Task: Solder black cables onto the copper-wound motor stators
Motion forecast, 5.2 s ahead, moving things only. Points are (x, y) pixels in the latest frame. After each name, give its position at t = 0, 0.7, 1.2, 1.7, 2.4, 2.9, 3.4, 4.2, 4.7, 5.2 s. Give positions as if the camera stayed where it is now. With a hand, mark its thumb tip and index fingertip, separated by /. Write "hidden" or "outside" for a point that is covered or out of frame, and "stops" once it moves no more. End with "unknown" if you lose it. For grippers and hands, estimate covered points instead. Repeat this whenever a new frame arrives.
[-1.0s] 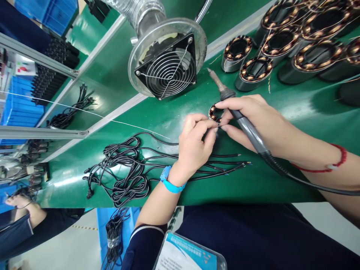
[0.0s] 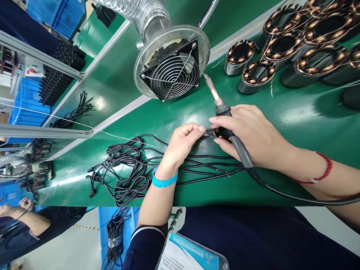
soldering iron: (232, 132) (287, 78) (257, 111) (244, 120) (235, 135) (234, 135) (241, 128) (272, 110) (276, 114) (281, 119)
copper-wound motor stator: (221, 133) (170, 110) stops
copper-wound motor stator: (256, 76) (250, 78) (221, 112) (216, 130) (210, 138) (217, 136) (222, 127) (228, 118) stops
black power cable: (155, 138) (166, 133) (164, 139) (149, 137) stops
left hand: (211, 126)/(205, 136) (157, 114)/(158, 111) (149, 120)/(160, 125) (199, 121)/(198, 134) (211, 115)/(212, 117) (207, 129)/(202, 139) (216, 143)/(214, 149) (212, 158)/(212, 158) (207, 162)/(208, 158) (203, 169)/(207, 169)
right hand: (216, 136)/(207, 123) (253, 95)/(254, 74) (244, 107)/(237, 102) (215, 133)/(224, 111) (217, 142)/(212, 124) (218, 142)/(211, 128) (221, 136)/(218, 118) (238, 125)/(237, 94) unknown

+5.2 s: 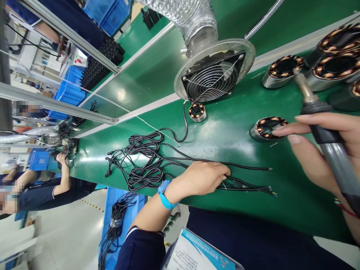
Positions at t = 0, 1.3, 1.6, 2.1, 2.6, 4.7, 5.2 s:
soldering iron: (326, 139) (277, 155) (269, 150) (265, 150) (269, 149) hidden hidden
black power cable: (183, 154) (172, 151) (172, 152) (173, 152) (176, 151) (207, 138) (208, 139)
left hand: (221, 174)/(224, 175) (224, 160)/(226, 164) (224, 154)/(225, 150) (224, 141)/(227, 155) (232, 150)/(221, 161) (254, 125)/(251, 132) (255, 124)/(251, 131)
right hand: (283, 136)/(288, 114) (241, 152)/(240, 132) (233, 149)/(236, 129) (232, 148)/(238, 130) (233, 150)/(243, 128) unknown

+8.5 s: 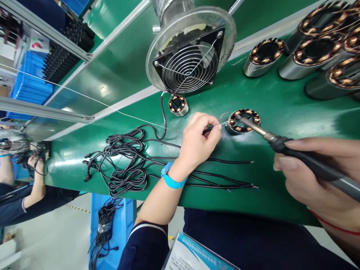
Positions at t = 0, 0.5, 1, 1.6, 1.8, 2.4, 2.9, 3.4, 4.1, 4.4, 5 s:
soldering iron: (301, 156) (288, 157) (290, 153) (293, 147) (297, 140) (265, 133) (266, 138) (259, 126) (303, 171) (299, 170) (298, 170)
left hand: (218, 124)/(217, 130) (219, 123)/(218, 128) (219, 122)/(218, 126) (219, 122)/(218, 127) (218, 122)/(219, 127) (226, 130)/(229, 132) (218, 128)/(220, 133) (220, 129)/(222, 133) (224, 133)/(220, 137) stops
right hand: (269, 151)/(278, 146) (260, 155)/(260, 147) (262, 154)/(266, 146) (261, 146)/(262, 128) (251, 132)/(248, 110) (235, 129)/(232, 104) (252, 131)/(234, 114) (237, 127)/(231, 104) (285, 172)/(274, 161) (278, 171)/(269, 161) (271, 174)/(264, 162)

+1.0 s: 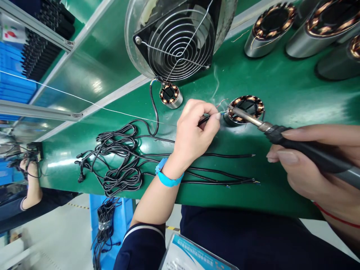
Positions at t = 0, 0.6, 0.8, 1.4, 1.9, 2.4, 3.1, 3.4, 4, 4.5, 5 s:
soldering iron: (301, 145) (308, 138) (316, 129) (272, 123) (273, 128) (265, 114) (318, 166) (312, 165) (311, 165) (316, 140) (272, 119)
left hand: (217, 112)/(215, 117) (217, 112)/(216, 118) (216, 113)/(217, 119) (226, 121)/(229, 124) (216, 120)/(218, 125) (218, 120)/(220, 126) (223, 125)/(219, 129) stops
right hand: (267, 147)/(271, 138) (266, 139)/(268, 117) (256, 123)/(252, 96) (236, 119)/(233, 88) (256, 121)/(235, 101) (238, 117)/(231, 89) (296, 168)/(281, 155) (286, 167)/(275, 156) (278, 170)/(269, 157) (275, 136)/(262, 105) (242, 121)/(231, 96)

